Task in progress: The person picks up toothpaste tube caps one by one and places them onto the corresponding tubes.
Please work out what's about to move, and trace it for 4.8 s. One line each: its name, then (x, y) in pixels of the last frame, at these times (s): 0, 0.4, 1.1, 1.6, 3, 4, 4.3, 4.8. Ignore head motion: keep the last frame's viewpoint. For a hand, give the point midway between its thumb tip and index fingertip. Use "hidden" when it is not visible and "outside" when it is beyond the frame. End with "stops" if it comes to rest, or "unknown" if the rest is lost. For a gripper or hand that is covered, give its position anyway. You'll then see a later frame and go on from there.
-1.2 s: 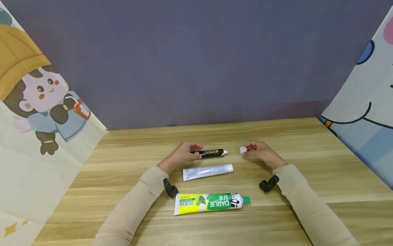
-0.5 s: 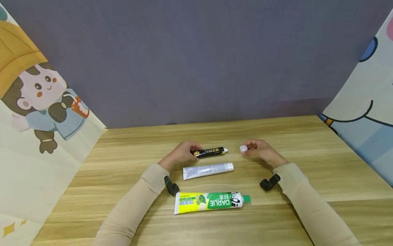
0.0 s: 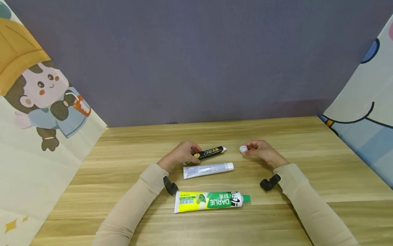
white toothpaste cap: (243, 148) (243, 147) (241, 147) (239, 147) (235, 143) stops
left hand: (203, 158) (203, 157) (202, 157) (202, 154) (203, 150) stops
right hand: (245, 151) (245, 150) (243, 150) (241, 149) (237, 145) stops

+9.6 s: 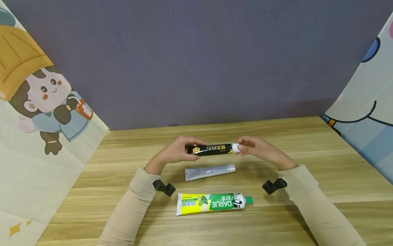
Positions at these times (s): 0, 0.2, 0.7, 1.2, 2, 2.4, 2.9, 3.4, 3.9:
right hand: (239, 149) (238, 151) (238, 152) (240, 153) (246, 154) (247, 156) (239, 153) stops

